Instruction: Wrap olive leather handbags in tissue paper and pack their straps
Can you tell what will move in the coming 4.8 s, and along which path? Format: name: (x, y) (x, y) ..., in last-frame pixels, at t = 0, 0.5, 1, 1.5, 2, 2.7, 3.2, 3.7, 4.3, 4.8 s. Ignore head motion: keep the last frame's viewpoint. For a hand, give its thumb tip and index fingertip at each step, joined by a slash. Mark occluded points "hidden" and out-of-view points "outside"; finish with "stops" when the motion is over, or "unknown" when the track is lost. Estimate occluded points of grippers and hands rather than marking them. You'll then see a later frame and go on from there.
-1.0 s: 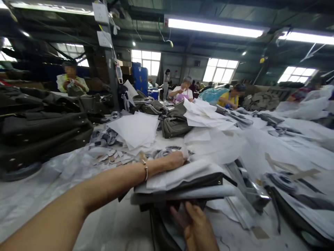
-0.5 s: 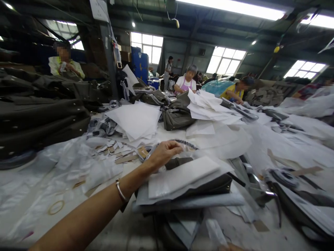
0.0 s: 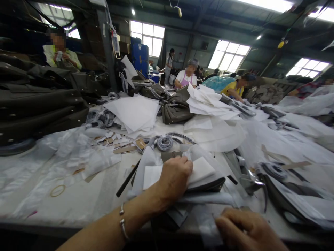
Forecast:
tissue-wrapped olive handbag bundle: (177, 178) (178, 178) (177, 175) (178, 175) (179, 175) (178, 174) (177, 173) (176, 171) stops
clear plastic wrapping strip: (207, 223) (205, 230) (205, 230) (205, 230) (205, 230) (217, 223) (218, 217) (207, 191) (199, 175) (196, 168)
left hand: (189, 167)/(188, 171) (188, 168)/(191, 170) (200, 189)/(200, 183) (197, 191)/(200, 183) (197, 193)/(204, 182) (199, 187)/(203, 180) (198, 186)/(200, 183) (197, 188)/(203, 181) (193, 196)/(198, 168) (200, 199)/(206, 184)
right hand: (215, 209)/(226, 227) (200, 195)/(195, 174) (198, 187)/(202, 175) (216, 194)/(213, 185) (232, 227)/(223, 226) (223, 213)/(211, 210) (229, 215)/(224, 217) (211, 194)/(204, 195) (200, 173)/(197, 177) (196, 169)/(201, 172)

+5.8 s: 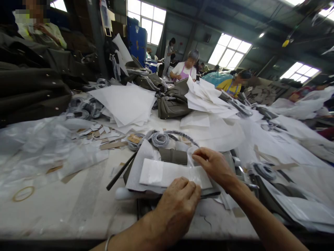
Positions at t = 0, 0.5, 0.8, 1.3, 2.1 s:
tissue-wrapped olive handbag bundle: (171, 174) (169, 173) (169, 173) (165, 171) (170, 182)
left hand: (196, 200)/(201, 193) (188, 193)/(198, 178) (141, 154)/(139, 144) (139, 165)/(137, 157) (144, 182)/(146, 185)
right hand: (193, 157)/(192, 160) (224, 179)/(219, 173) (219, 202)/(211, 197) (211, 164)/(204, 166) (197, 186)/(190, 186)

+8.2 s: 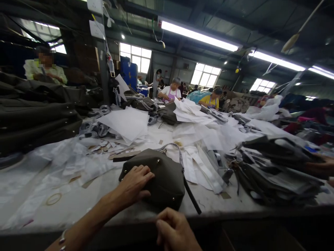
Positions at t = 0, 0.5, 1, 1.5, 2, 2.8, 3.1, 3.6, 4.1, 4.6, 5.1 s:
olive leather handbag with gold clasp: (156, 178) (155, 178) (155, 180) (152, 185) (151, 187) (151, 187) (152, 184) (151, 180) (153, 186) (151, 183) (149, 177)
left hand: (148, 190)/(154, 175) (135, 190)/(150, 164) (143, 186)/(142, 188) (135, 198)/(136, 198) (142, 185)/(133, 189) (145, 201)/(146, 201) (137, 203)/(137, 197) (148, 197)/(148, 190) (155, 210)/(162, 196) (136, 211)/(139, 192) (136, 195)/(140, 179)
right hand: (158, 220)/(154, 224) (174, 202)/(169, 175) (182, 185)/(173, 182) (158, 196)/(163, 193) (152, 184)/(162, 187) (164, 195)/(154, 195) (173, 195)/(164, 187) (166, 191)/(166, 189) (162, 206)/(155, 187) (135, 208)/(127, 185) (135, 198)/(127, 186)

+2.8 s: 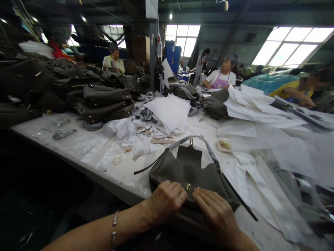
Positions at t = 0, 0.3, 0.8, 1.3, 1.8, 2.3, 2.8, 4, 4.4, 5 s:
olive leather handbag with gold clasp: (188, 185) (189, 182) (188, 177) (190, 184) (189, 181) (186, 174) (183, 173) hidden (188, 191) (191, 194)
white tissue paper sheet: hidden hidden hidden hidden hidden hidden (170, 111) hidden (200, 184) (190, 172)
left hand: (181, 196)/(182, 196) (174, 194)/(174, 189) (185, 194)/(184, 186) (191, 210)/(201, 201) (172, 201)/(176, 184) (174, 188)/(178, 172) (162, 122)/(167, 119) unknown
right hand: (203, 202)/(192, 196) (213, 205)/(202, 189) (205, 196)/(205, 194) (197, 208)/(193, 187) (172, 198)/(165, 173) (170, 186)/(165, 172) (171, 186)/(165, 175) unknown

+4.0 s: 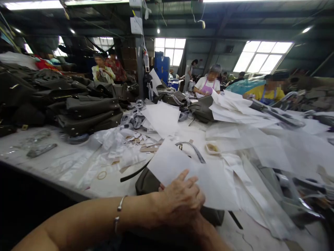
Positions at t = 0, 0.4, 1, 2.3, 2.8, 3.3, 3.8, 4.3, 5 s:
white tissue paper sheet: hidden (189, 191) (179, 179) (177, 179) (178, 179) (177, 179) (177, 180) stops

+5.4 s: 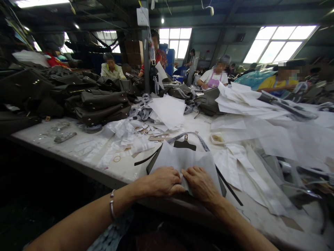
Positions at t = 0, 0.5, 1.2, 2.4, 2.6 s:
white tissue paper sheet: (184, 166) (186, 168) (184, 167) (185, 175) (184, 175)
left hand: (183, 190)/(178, 190) (176, 182)/(182, 178) (178, 182)/(178, 183) (181, 161)/(179, 159) (181, 157)/(177, 157)
right hand: (188, 178)/(181, 173) (189, 183)/(179, 180) (187, 179)/(185, 183) (185, 160)/(184, 159) (184, 158)/(186, 162)

